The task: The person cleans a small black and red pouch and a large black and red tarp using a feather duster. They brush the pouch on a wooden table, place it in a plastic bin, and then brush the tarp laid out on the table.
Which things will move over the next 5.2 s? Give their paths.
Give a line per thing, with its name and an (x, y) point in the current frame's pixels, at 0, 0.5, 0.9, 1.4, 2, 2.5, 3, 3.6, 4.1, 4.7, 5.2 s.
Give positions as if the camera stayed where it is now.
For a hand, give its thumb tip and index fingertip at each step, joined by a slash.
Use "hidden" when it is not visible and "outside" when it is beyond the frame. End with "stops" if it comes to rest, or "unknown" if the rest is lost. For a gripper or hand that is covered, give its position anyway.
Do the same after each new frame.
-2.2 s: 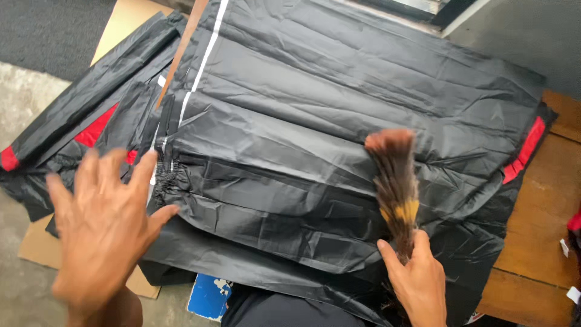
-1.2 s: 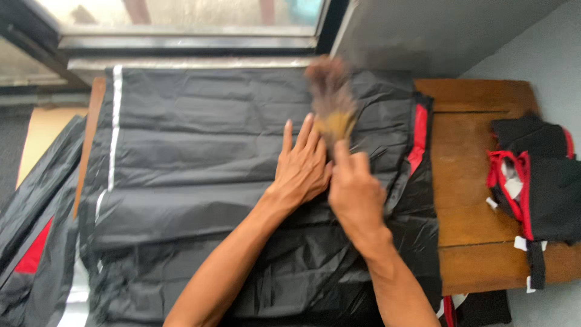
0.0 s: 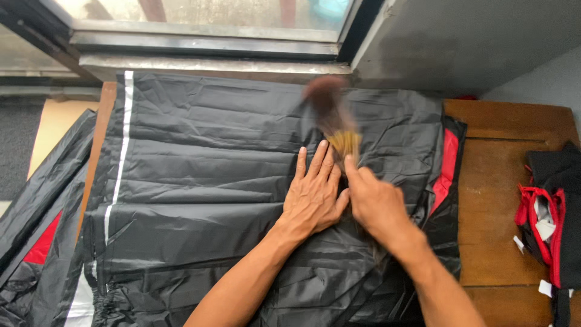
feather duster: (341, 136) (397, 118) (256, 140) (226, 133) (98, 140) (315, 139) (213, 186) (357, 207) (276, 274) (196, 242) (232, 251)
left hand: (351, 196)/(340, 163) (304, 211)/(283, 150) (289, 212)/(250, 155) (287, 229)/(235, 148) (82, 175)/(79, 161) (131, 161)/(132, 147) (179, 164)/(148, 144) (182, 158)/(171, 148) (296, 190)/(288, 166) (4, 244)/(46, 201) (135, 216)/(110, 197)
right hand: (353, 194)/(345, 162) (393, 170)/(402, 141) (264, 208)/(275, 160) (268, 187)/(261, 169) (144, 183)/(142, 168) (319, 192)/(324, 165) (237, 234)/(230, 202) (366, 260)/(368, 232) (310, 319)/(292, 290) (215, 298)/(210, 263) (257, 306)/(246, 270)

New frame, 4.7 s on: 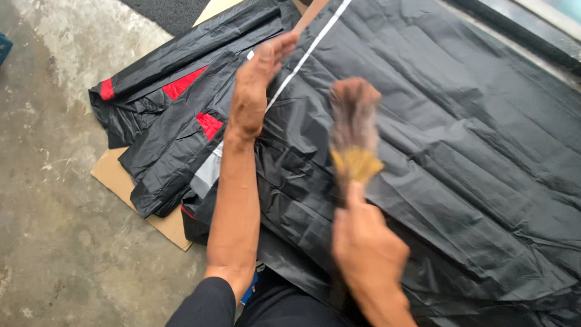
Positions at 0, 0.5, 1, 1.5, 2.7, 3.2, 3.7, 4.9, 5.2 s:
feather duster: (356, 159) (370, 188) (460, 220) (566, 274) hidden hidden (481, 184) (355, 67) (558, 100)
left hand: (268, 55)/(294, 39) (330, 102)/(321, 71) (358, 120)/(370, 91) (480, 210)/(507, 172) (473, 206)/(485, 167) (447, 129)/(444, 111) (313, 65)/(312, 56) (343, 56)/(336, 31) (354, 73)/(350, 44)
right hand: (342, 217)/(358, 185) (363, 249)/(377, 213) (426, 275)/(461, 250) (512, 320)/(544, 295) unknown

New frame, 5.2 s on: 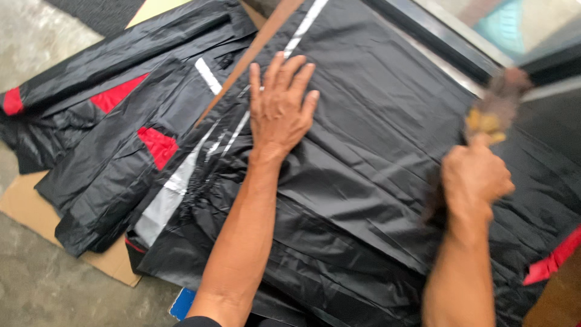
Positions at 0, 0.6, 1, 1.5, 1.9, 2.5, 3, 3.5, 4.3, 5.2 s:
feather duster: (488, 121) (521, 192) outside (576, 266) outside outside (339, 89) (353, 76) (499, 163) (378, 241)
large black and red tarp: (363, 191) (363, 191) (363, 191) (367, 194) (366, 208) (353, 185) (366, 188) stops
left hand: (317, 97)/(312, 68) (324, 97)/(324, 78) (337, 326)/(399, 292) (365, 315)/(384, 310) (522, 142)/(542, 157) (427, 168)/(443, 133) (340, 56)/(332, 12) (322, 46)/(312, 8) (358, 96)/(369, 53) (396, 105)/(394, 71)
right hand: (468, 158)/(476, 157) (500, 231)/(502, 215) (572, 298)/outside (553, 298)/(568, 285) (553, 302)/(566, 288) (552, 287)/outside (317, 136)/(325, 97) (337, 121)/(341, 91) (473, 197)/(482, 176) (386, 285)/(388, 266)

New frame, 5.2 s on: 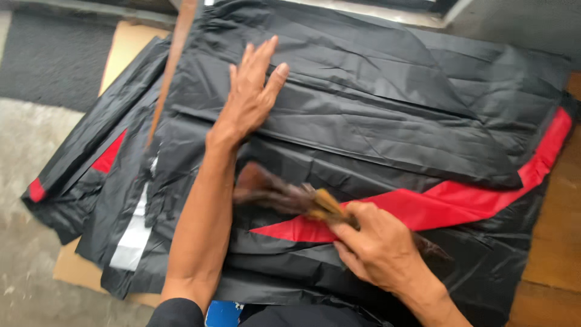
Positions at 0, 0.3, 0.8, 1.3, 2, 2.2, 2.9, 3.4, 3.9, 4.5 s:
feather duster: (320, 205) (296, 207) (349, 59) (271, 40) (262, 73) (310, 66) (411, 129) (486, 153) (497, 190) (512, 307)
large black and red tarp: (340, 168) (340, 168) (330, 157) (322, 156) (331, 168) stops
left hand: (284, 74)/(275, 44) (218, 82)/(219, 45) (145, 253)/(199, 220) (236, 62)/(232, 42) (225, 58)/(204, 19) (243, 65)/(228, 27) (310, 93)/(308, 52) (355, 137)/(359, 101) (352, 141)/(359, 108) (203, 236)/(164, 184)
right hand: (339, 245)/(332, 226) (305, 245)/(326, 231) (350, 105)/(358, 108) (287, 98)/(287, 38) (271, 111)/(271, 75) (308, 107)/(317, 83) (398, 164)/(414, 136) (460, 191)/(486, 167) (481, 227)/(499, 203) (478, 321)/outside

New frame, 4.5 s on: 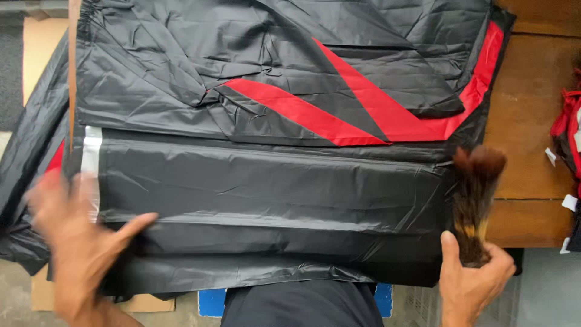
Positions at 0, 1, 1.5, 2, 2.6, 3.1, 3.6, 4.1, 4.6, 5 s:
feather duster: (472, 223) (316, 193) (250, 176) (333, 94) (82, 210) (300, 216) (326, 149) (211, 188) (274, 189) (382, 163)
left hand: (153, 224)/(90, 177) (183, 191)/(172, 161) (216, 161)/(201, 111) (227, 106)/(207, 57) (218, 86)/(209, 58) (233, 103)/(208, 53) (230, 79)/(206, 63) (273, 99)/(252, 45) (263, 141)/(258, 88) (316, 157)/(319, 117)
right hand: (445, 242)/(485, 254) (325, 237)/(324, 203) (282, 208)/(270, 188) (358, 124)/(355, 94) (178, 236)/(171, 249) (335, 251)/(319, 221) (323, 196)/(323, 159) (235, 218)/(215, 196) (293, 238)/(296, 203) (380, 215)/(386, 179)

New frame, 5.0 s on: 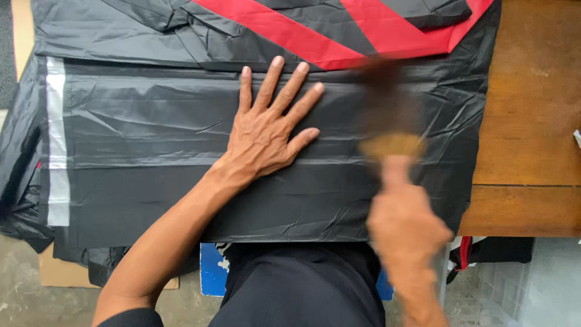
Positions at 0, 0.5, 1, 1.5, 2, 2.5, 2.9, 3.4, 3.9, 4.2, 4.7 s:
feather duster: (392, 144) (346, 172) (156, 139) (107, 169) (435, 145) (474, 176) (443, 183) outside outside (516, 107) (494, 131)
large black and red tarp: (263, 77) (263, 77) (263, 77) (263, 77) (263, 77) (239, 88) (214, 105) (221, 215) (248, 178) (251, 148) (254, 136)
left hand: (319, 136)/(323, 91) (315, 130)/(320, 89) (239, 120)/(202, 74) (180, 157)/(160, 111) (214, 176)/(203, 127) (197, 234)/(228, 200) (179, 236)/(207, 215) outside/(104, 308) unknown
right hand: (388, 199)/(396, 161) (354, 221)/(353, 186) (230, 210)/(232, 214) (206, 220)/(189, 212) (420, 200)/(439, 169) (430, 209)/(474, 211) (426, 224)/(448, 217) outside (525, 210)/(572, 161) (472, 135)/(472, 114) (474, 159)/(454, 176)

